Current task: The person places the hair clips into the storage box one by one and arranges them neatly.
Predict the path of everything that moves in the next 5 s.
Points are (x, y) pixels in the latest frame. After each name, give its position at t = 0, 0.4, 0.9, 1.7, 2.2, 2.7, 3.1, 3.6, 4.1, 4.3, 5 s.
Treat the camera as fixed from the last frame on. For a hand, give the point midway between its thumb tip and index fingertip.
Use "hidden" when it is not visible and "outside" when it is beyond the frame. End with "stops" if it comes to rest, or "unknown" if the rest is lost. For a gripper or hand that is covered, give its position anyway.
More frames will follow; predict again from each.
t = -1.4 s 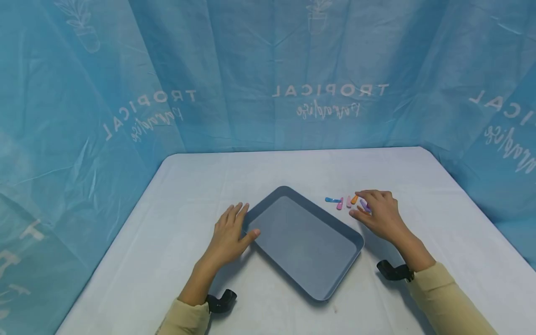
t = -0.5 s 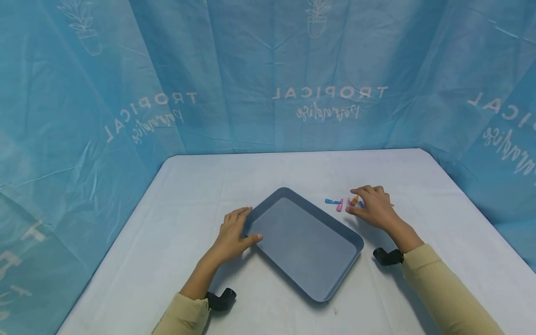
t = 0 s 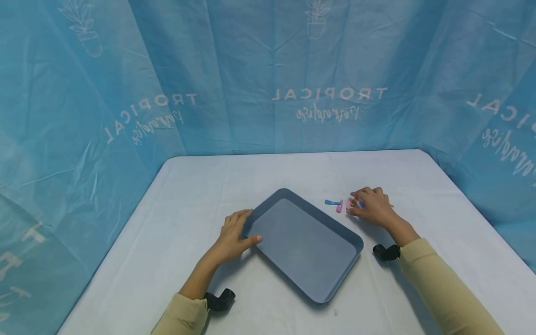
light pink hair clip: (348, 204) (348, 204) (348, 204) (347, 204) (345, 199) (326, 200) (310, 208) (297, 216) (288, 225) (285, 229) (277, 244)
right hand: (343, 202) (342, 202) (341, 202) (342, 203) (337, 200) (318, 201) (302, 208) (289, 217) (281, 225) (277, 228) (270, 244)

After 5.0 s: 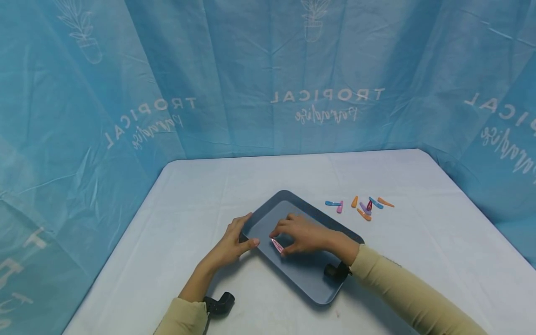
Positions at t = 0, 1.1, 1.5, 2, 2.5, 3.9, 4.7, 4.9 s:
light pink hair clip: (277, 246) (274, 259) stops
right hand: (270, 246) (267, 260) (267, 261) (269, 253) (285, 223) (335, 195) (333, 203) (333, 203)

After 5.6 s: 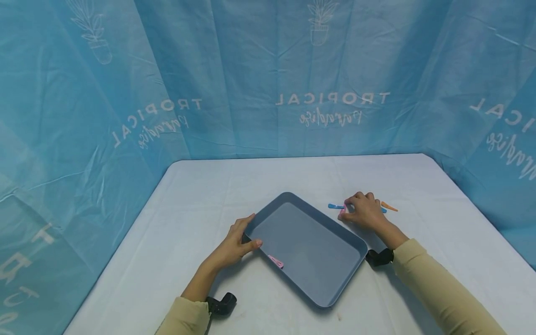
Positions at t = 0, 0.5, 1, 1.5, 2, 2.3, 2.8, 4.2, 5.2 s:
bright pink hair clip: (343, 210) (344, 210) (348, 209) (353, 204) (346, 196) (337, 195) (320, 200) (286, 234) (281, 256)
right hand: (336, 209) (337, 209) (340, 209) (346, 201) (339, 196) (330, 195) (312, 200) (278, 235) (273, 255)

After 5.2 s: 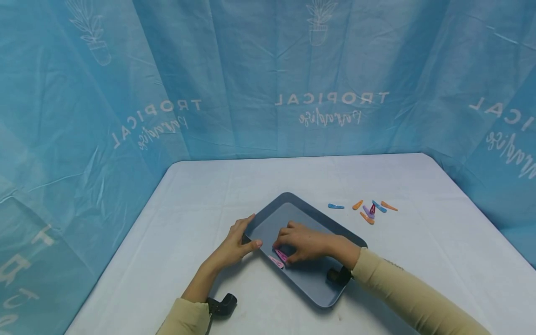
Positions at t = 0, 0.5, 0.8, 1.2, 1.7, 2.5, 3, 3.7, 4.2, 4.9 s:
right hand: (273, 256) (273, 257) (272, 258) (272, 258) (275, 248) (299, 216) (321, 204) (345, 199) (349, 200) (354, 204)

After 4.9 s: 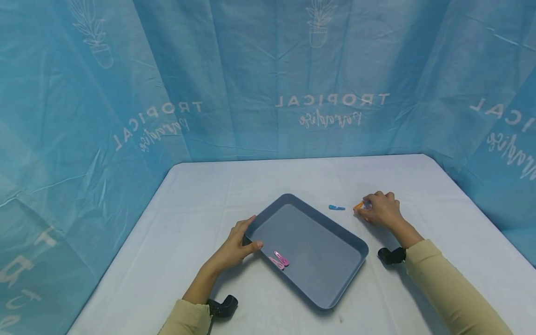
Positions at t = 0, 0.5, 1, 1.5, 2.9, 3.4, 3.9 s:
orange hair clip: (358, 207) (358, 206) (358, 206) (358, 205) (351, 196) (336, 196) (316, 206)
right hand: (355, 206) (353, 206) (352, 206) (352, 205) (344, 195) (329, 195) (308, 206)

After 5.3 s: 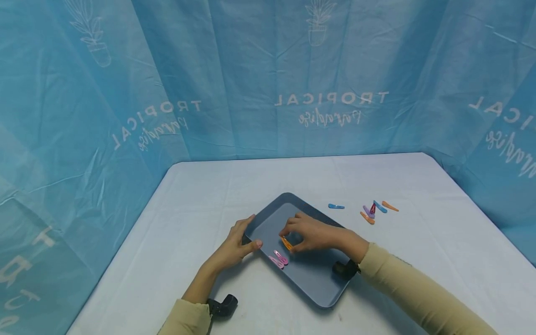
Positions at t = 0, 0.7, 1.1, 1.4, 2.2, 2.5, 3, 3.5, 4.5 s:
right hand: (279, 244) (277, 252) (277, 253) (277, 254) (277, 252) (280, 242) (291, 228) (311, 214) (332, 214)

